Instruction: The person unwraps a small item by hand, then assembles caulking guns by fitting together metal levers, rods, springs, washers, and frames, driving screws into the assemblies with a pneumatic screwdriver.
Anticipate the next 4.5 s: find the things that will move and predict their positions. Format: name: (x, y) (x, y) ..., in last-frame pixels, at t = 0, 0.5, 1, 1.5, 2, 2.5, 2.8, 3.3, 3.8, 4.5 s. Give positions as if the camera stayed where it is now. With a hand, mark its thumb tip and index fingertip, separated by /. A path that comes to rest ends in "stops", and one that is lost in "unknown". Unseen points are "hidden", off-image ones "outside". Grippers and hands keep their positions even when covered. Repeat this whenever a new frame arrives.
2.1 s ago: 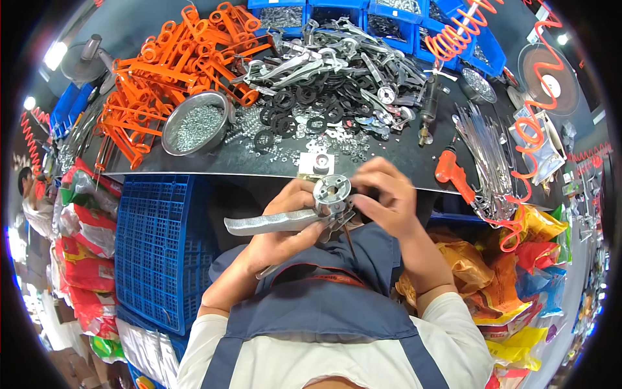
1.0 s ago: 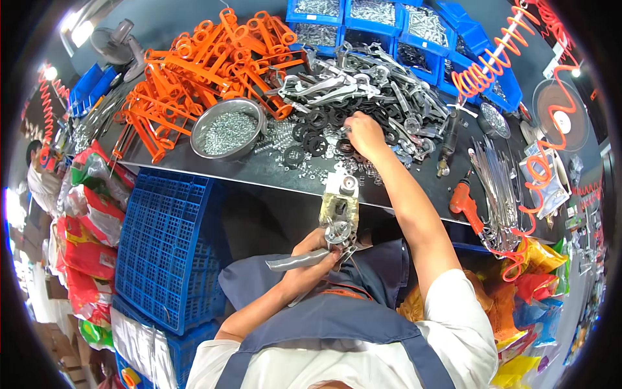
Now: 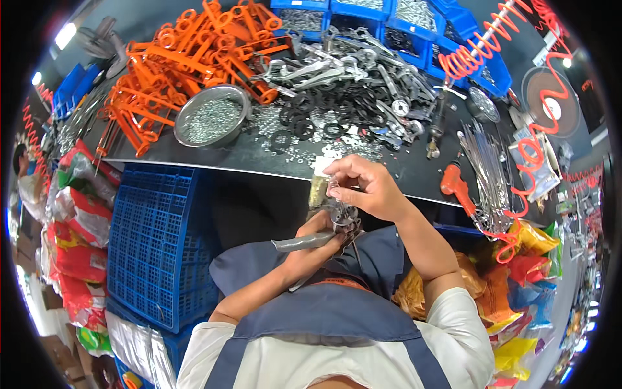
silver caulking gun handle assembly: (323, 233) (330, 235) (314, 229) (329, 226) (329, 223) (329, 219) (329, 219) (329, 219) (326, 229) (327, 220)
orange caulking gun frame: hidden hidden hidden hidden hidden (168, 109) (142, 122) (261, 76) (343, 128) (324, 137)
black ring washer: (342, 185) (354, 216) (346, 208) (339, 202) (333, 196) (331, 192) (331, 192) (331, 192) hidden hidden
left hand: (342, 235)/(343, 229) (349, 236)/(345, 209) (327, 214)/(338, 195) (340, 230)/(338, 197) (326, 210)/(328, 200) (182, 119)/(172, 116) (154, 118)/(156, 125) (241, 112)/(246, 95) (332, 201)/(325, 166) (334, 212)/(327, 182)
right hand: (335, 192)/(328, 171) (347, 209)/(348, 202) (378, 169)/(378, 163) (374, 141)/(370, 141) (335, 189)/(343, 186) (376, 194)/(375, 195) (363, 206)/(363, 208) (348, 142)/(347, 120) (346, 129)/(329, 134) (306, 259)/(311, 252)

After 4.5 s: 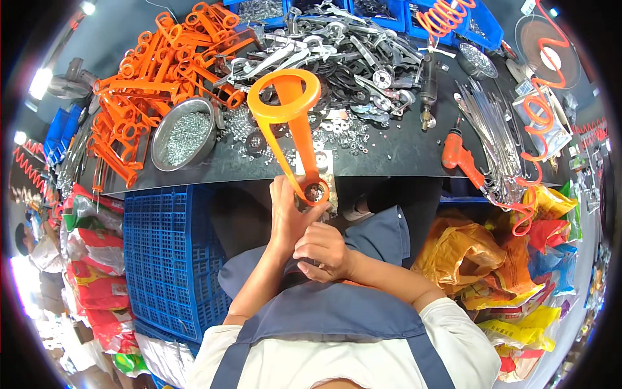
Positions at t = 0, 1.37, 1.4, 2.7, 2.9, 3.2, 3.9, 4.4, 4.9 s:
silver caulking gun handle assembly: (319, 216) (326, 238) stops
orange pneumatic screwdriver: (458, 156) (458, 156) (458, 156) (455, 152) (453, 149) (463, 143) (415, 225) (391, 224) (392, 227)
handful of small screws: hidden hidden hidden hidden (197, 126) (189, 133) (271, 222) (292, 224) (296, 222)
left hand: (324, 206)/(308, 178) (328, 203)/(311, 177) (328, 204)/(312, 177) (192, 143)/(189, 134) (209, 132)/(202, 121) (187, 117)/(188, 118) (258, 204)/(264, 203) (282, 214)/(294, 225) (284, 209)/(297, 225)
right hand: (297, 265)/(301, 257) (336, 179)/(337, 185) (329, 182)/(331, 188) (457, 159)/(458, 142) (460, 162)/(461, 147) (459, 159)/(463, 144) (401, 258)/(385, 228) (381, 259)/(366, 234) (381, 260)/(368, 236)

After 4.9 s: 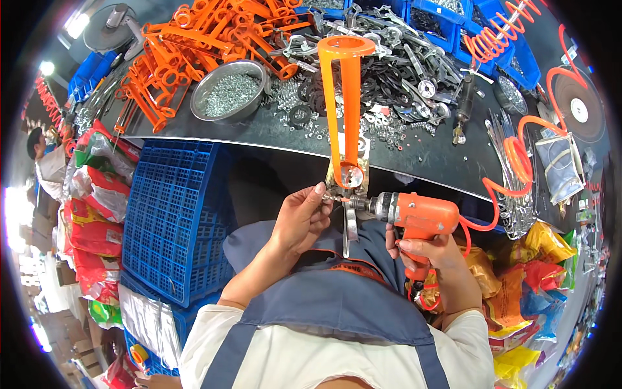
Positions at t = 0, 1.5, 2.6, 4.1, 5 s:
orange caulking gun frame: (345, 107) (373, 135) (349, 103) (373, 123) (363, 116)
orange pneumatic screwdriver: (421, 215) (404, 148) (431, 202) (384, 142) (429, 193)
handful of small screws: (326, 196) hidden (340, 200) hidden (323, 200)
left hand: (317, 181)/(326, 200) (354, 198)/(351, 193) (328, 192)/(343, 193) (355, 199)/(356, 191) (308, 188)/(318, 190)
right hand: (403, 246)/(394, 223) (413, 199)/(407, 187) (419, 242)/(409, 220) (407, 189)/(402, 181) (423, 241)/(412, 213)

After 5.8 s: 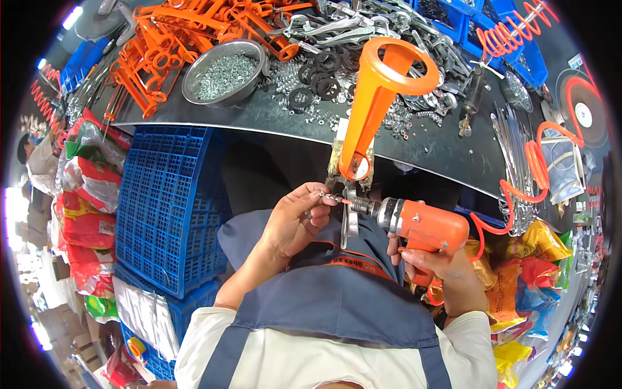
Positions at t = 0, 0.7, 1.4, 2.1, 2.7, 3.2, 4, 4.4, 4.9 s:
silver caulking gun handle assembly: (349, 216) (349, 216) (349, 216) (349, 216) (297, 213) (308, 215) (341, 202) (339, 202) (344, 192)
orange caulking gun frame: (372, 102) (372, 102) (390, 114) (373, 104) (154, 130) (178, 110) (363, 112) (360, 112) (350, 92)
orange pneumatic screwdriver: (426, 227) (421, 232) (388, 141) (484, 165) (506, 168) stops
round metal plunger disc: (359, 166) (359, 166) (359, 166) (359, 166) hidden hidden hidden (378, 72) (355, 77)
left hand: (315, 187)/(324, 190) (322, 189)/(329, 205) (364, 184)/(352, 155) (241, 74)/(226, 66) (166, 152)/(267, 145) (187, 133)/(289, 125) (343, 147)/(369, 153) (342, 150)/(367, 149) (340, 129)/(367, 132)
right hand: (405, 253)/(395, 231) (403, 258)/(393, 240) (421, 193)/(409, 181) (489, 174)/(488, 167) (343, 217)/(348, 209) (372, 166)/(374, 160) (392, 113)/(394, 90) (388, 126)/(387, 105) (464, 101)/(469, 102)

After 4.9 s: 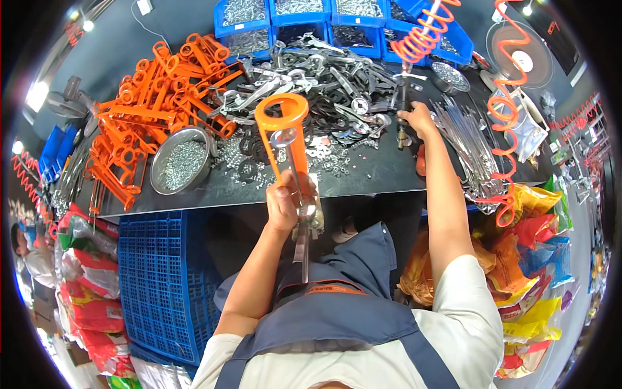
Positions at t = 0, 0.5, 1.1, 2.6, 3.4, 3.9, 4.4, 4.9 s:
silver caulking gun handle assembly: (303, 238) (302, 243) (304, 240) (301, 243) (295, 248) (251, 242) (167, 299) (146, 317)
orange caulking gun frame: (288, 148) (278, 151) (277, 153) (296, 147) (298, 151) (172, 206) (166, 243) (173, 306)
black pneumatic driver: (403, 105) (382, 96) (398, 127) (374, 19) (401, 40) (391, 107) stops
round metal plunger disc: (283, 137) (272, 140) (272, 143) (296, 133) (303, 134) (139, 197) hidden hidden
left hand: (278, 189)/(308, 180) (273, 192)/(304, 179) (272, 194)/(303, 178) (283, 188)/(309, 179) (282, 188)/(312, 184) (162, 229)/(188, 197) (159, 273)/(155, 263) (161, 290)/(159, 278)
right hand: (397, 112)/(403, 110) (383, 108)/(391, 98) (384, 137)/(388, 119) outside (383, 49)/(384, 48) (280, 246)/(276, 193) (355, 140)/(357, 131) (371, 129)/(374, 130)

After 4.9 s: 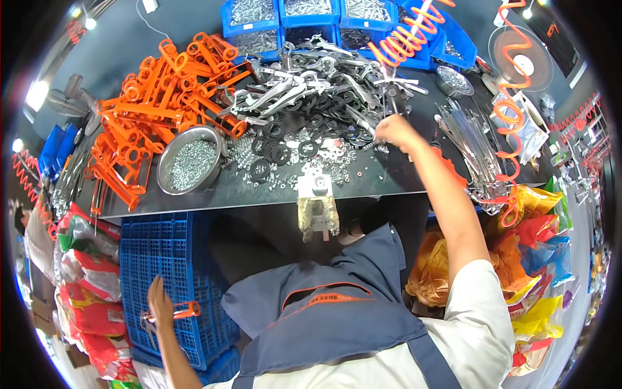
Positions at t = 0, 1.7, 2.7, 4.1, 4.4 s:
silver metal lever handle: (369, 127) (342, 139) (338, 154) (335, 207) (338, 237)
left hand: (166, 292)/(165, 279) (353, 125)/(346, 118) (357, 133)/(350, 144) (333, 184)/(335, 150) (332, 207)/(323, 196)
right hand: (382, 132)/(385, 133) (370, 139)/(370, 136) (361, 144)/(357, 150) (394, 143)/(392, 135) (353, 178)/(348, 175)

